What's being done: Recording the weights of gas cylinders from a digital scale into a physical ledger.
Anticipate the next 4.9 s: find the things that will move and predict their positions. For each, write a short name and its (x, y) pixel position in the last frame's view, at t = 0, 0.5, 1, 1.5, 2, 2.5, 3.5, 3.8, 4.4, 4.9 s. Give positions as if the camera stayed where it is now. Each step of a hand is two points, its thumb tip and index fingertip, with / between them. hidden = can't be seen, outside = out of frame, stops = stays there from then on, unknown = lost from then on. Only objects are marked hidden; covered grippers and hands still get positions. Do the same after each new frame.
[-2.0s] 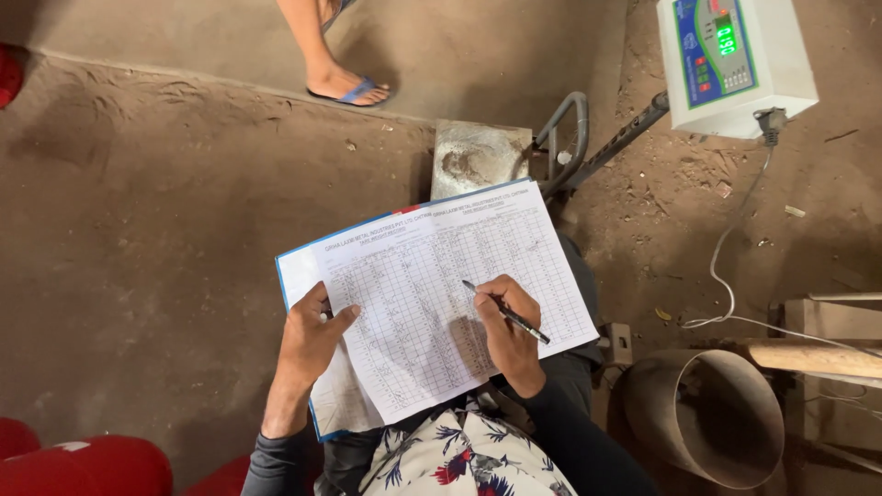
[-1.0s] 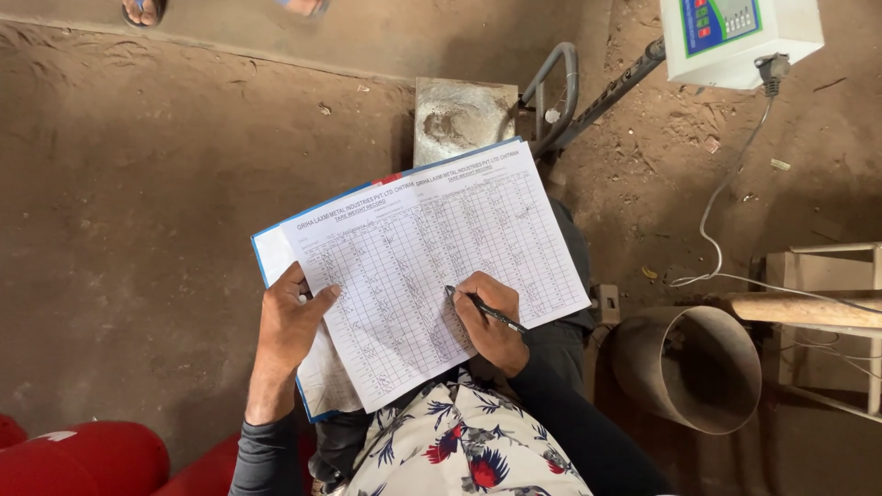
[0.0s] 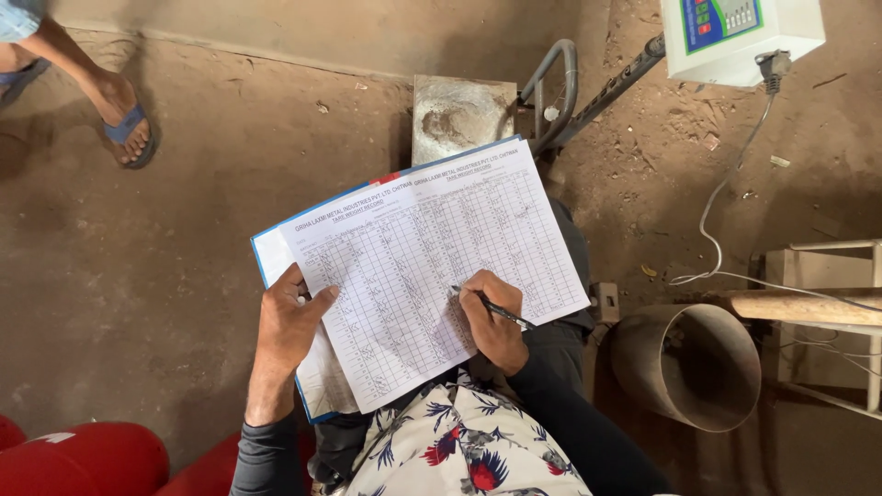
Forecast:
black pen: (493, 307) (559, 297) (478, 339) (422, 285) (403, 274) (310, 72) outside outside (387, 230) (399, 254)
small white chalk piece: hidden hidden (470, 303) (508, 246) (497, 226) (501, 236) (494, 243) (495, 238) (500, 240) (559, 95)
open ledger with blue cover: (418, 274) (413, 281) (429, 289) stops
red gas cylinder: hidden hidden hidden outside outside outside (501, 48) (499, 49) (480, 43) (480, 43)
left hand: (333, 290)/(332, 269) (331, 289)/(304, 263) (420, 301)/(431, 277) (446, 282)/(457, 265) (433, 262)/(434, 269) (332, 71)/(303, 6) outside outside (410, 224)/(423, 230) (422, 245)/(420, 246)
right hand: (465, 288)/(466, 297) (528, 274)/(524, 283) (472, 317)/(471, 304) (504, 265)/(506, 251) (501, 229)/(501, 223) (499, 242)/(495, 234) (492, 244)/(486, 241) (493, 241)/(487, 233) (499, 245)/(493, 231) (562, 102)/(561, 94)

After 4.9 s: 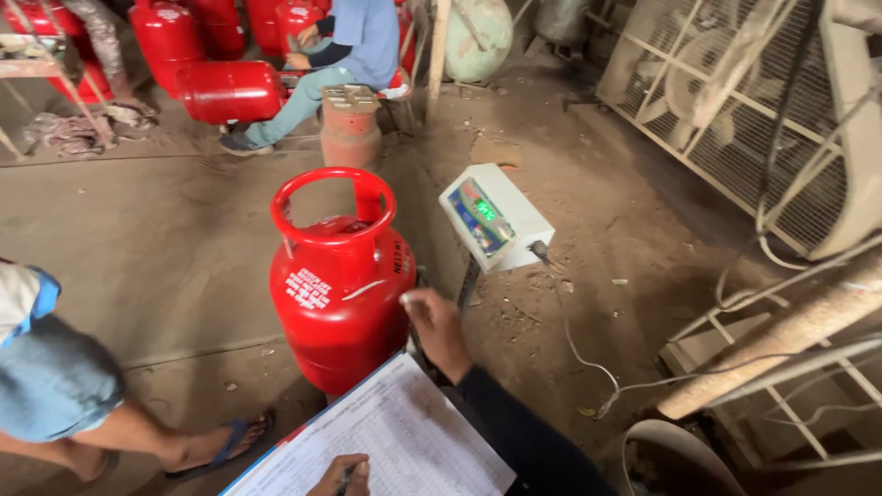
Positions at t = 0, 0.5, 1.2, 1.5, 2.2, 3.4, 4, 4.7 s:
black pen: (345, 479) (357, 478) (336, 466) (374, 480) outside outside stops
small white chalk piece: (405, 299) (383, 256) hidden hidden hidden hidden hidden hidden
left hand: (363, 458)/(362, 461) (375, 462)/(374, 458) (309, 434)/(347, 407) (353, 446)/(393, 436) outside/(341, 437) outside/(343, 436) stops
right hand: (408, 302)/(407, 297) (388, 259)/(388, 256) (356, 447)/(348, 432) (371, 495)/(364, 470) outside outside stops

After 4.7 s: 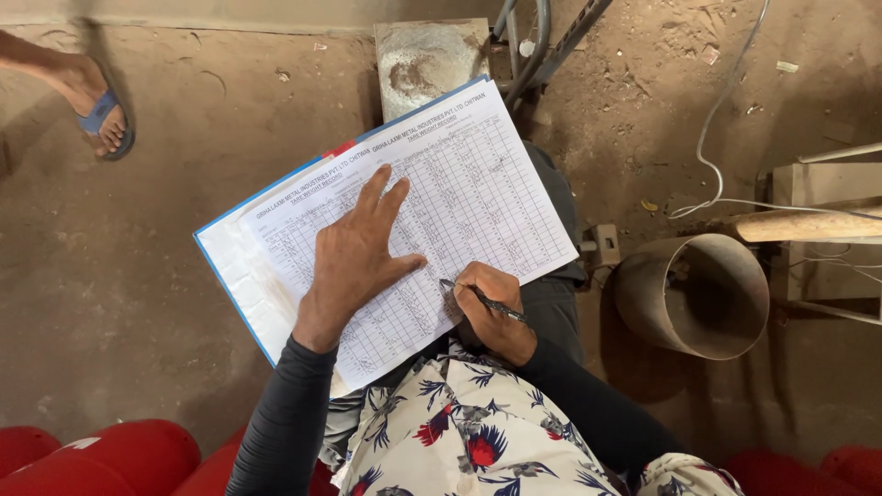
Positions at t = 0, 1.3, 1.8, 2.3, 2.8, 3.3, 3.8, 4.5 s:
black pen: (487, 302) (502, 296) (437, 277) outside outside outside (417, 64) (384, 207)
small white chalk piece: hidden hidden hidden (490, 200) (490, 204) (482, 202) (491, 123) outside
red gas cylinder: hidden (63, 137) (63, 137) outside outside outside outside outside
left hand: (424, 266)/(404, 182) (421, 265)/(400, 182) (448, 239)/(469, 237) outside outside outside (396, 76)/(407, 121) (409, 191)/(401, 198)
right hand: (461, 287)/(463, 290) (478, 285)/(478, 289) (448, 272)/(453, 242) (492, 198)/(486, 204) (487, 201)/(481, 209) (483, 202)/(478, 200) (486, 203)/(477, 187) outside

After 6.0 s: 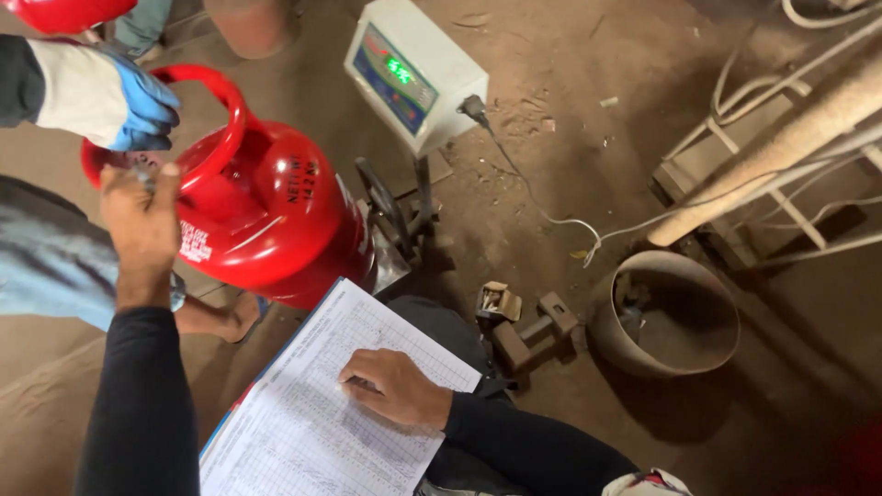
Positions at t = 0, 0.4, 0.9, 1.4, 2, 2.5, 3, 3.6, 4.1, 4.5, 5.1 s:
black pen: (145, 179) (164, 194) hidden hidden (316, 376) (321, 375) (297, 383) (380, 404) (300, 417) stops
small white chalk piece: (340, 383) (344, 377) hidden hidden (288, 186) (288, 195) (335, 325) hidden hidden hidden hidden
left hand: (178, 175)/(170, 190) (192, 183)/(172, 187) (200, 185)/(176, 153) (249, 287)/(277, 294) (326, 360)/(336, 362) (332, 360)/(341, 367) (305, 371)/(326, 362) (343, 436)/(344, 419) (312, 468)/(278, 448) (312, 464)/(279, 445) (316, 462)/(281, 444)
right hand: (345, 389)/(347, 382) (349, 382)/(351, 376) (323, 322)/(325, 317) (340, 338)/(346, 335) (292, 188)/(291, 185) (297, 193)/(296, 192) (328, 330)/(334, 326) (361, 411)/(369, 417) (278, 420)/(281, 420) stops

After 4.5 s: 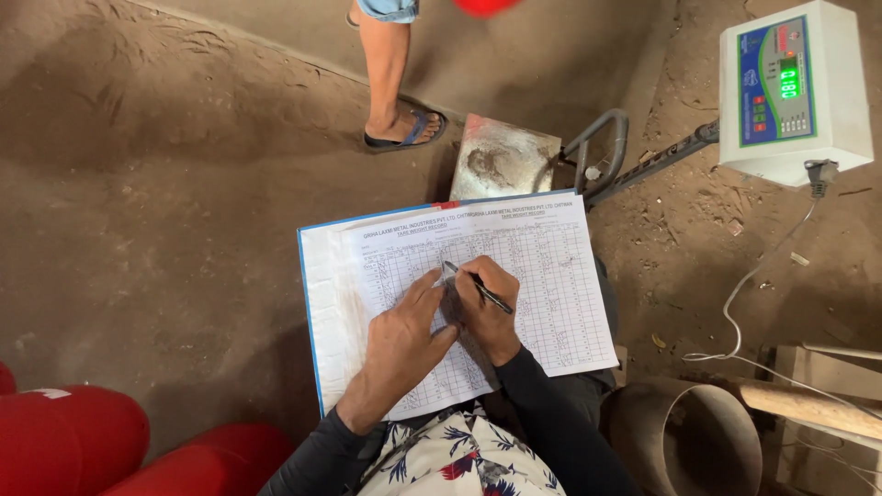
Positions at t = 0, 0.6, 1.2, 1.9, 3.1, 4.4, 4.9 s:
black pen: (480, 288) (478, 284) (492, 295) (466, 302) (513, 259) hidden (635, 352)
small white chalk piece: hidden hidden hidden (508, 272) (541, 226) (534, 216) (532, 221)
left hand: (452, 329)/(441, 290) (453, 330)/(440, 291) (447, 325)/(429, 286) (469, 261)/(494, 255) (537, 257)/(532, 271) unknown
right hand: (461, 271)/(461, 276) (461, 267)/(462, 273) (469, 272)/(468, 282) (489, 301)/(500, 289) (542, 228)/(533, 232) (535, 221)/(528, 217) (530, 227)/(527, 221)

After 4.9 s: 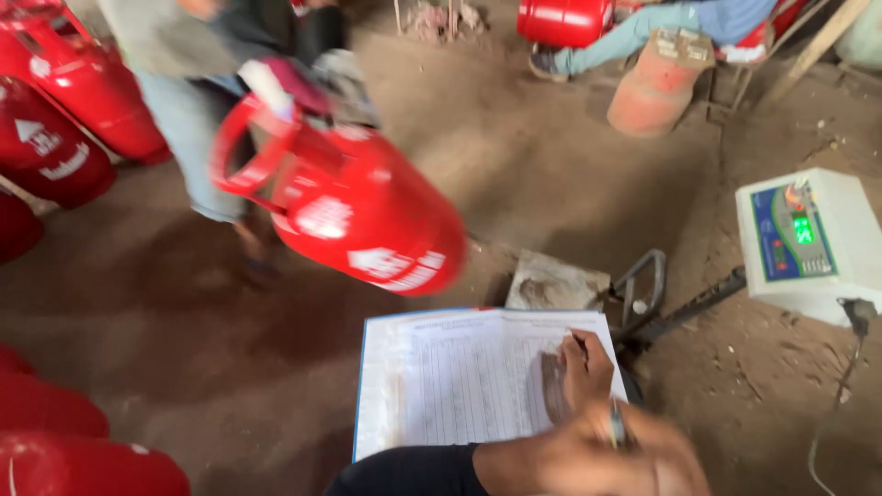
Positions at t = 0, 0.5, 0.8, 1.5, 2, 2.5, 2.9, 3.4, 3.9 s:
black pen: (617, 424) (511, 226) (588, 203) (611, 199) (544, 286) (487, 360) (507, 361) (514, 357) (501, 396)
small white chalk piece: (569, 333) (571, 338) (571, 341) (569, 341) (566, 337) (623, 310) (649, 224) hidden hidden
red gas cylinder: (365, 209) (583, 236) (607, 242) (597, 239) (581, 238) stops
left hand: (666, 455)/(690, 477) (526, 225)/(521, 200) (594, 210)/(594, 191) (615, 203)/(605, 186) (528, 273)/(538, 289) (506, 352)/(509, 363) (528, 359)/(528, 366) (532, 351)/(529, 361) (493, 358)/(529, 365)
right hand: (567, 338)/(565, 333) (572, 341)/(565, 341) (571, 344)/(563, 345) (568, 343)/(560, 343) (567, 341)/(562, 330) (623, 317)/(623, 303) (642, 236)/(644, 236) (623, 263)/(626, 264) (497, 402)/(497, 382)

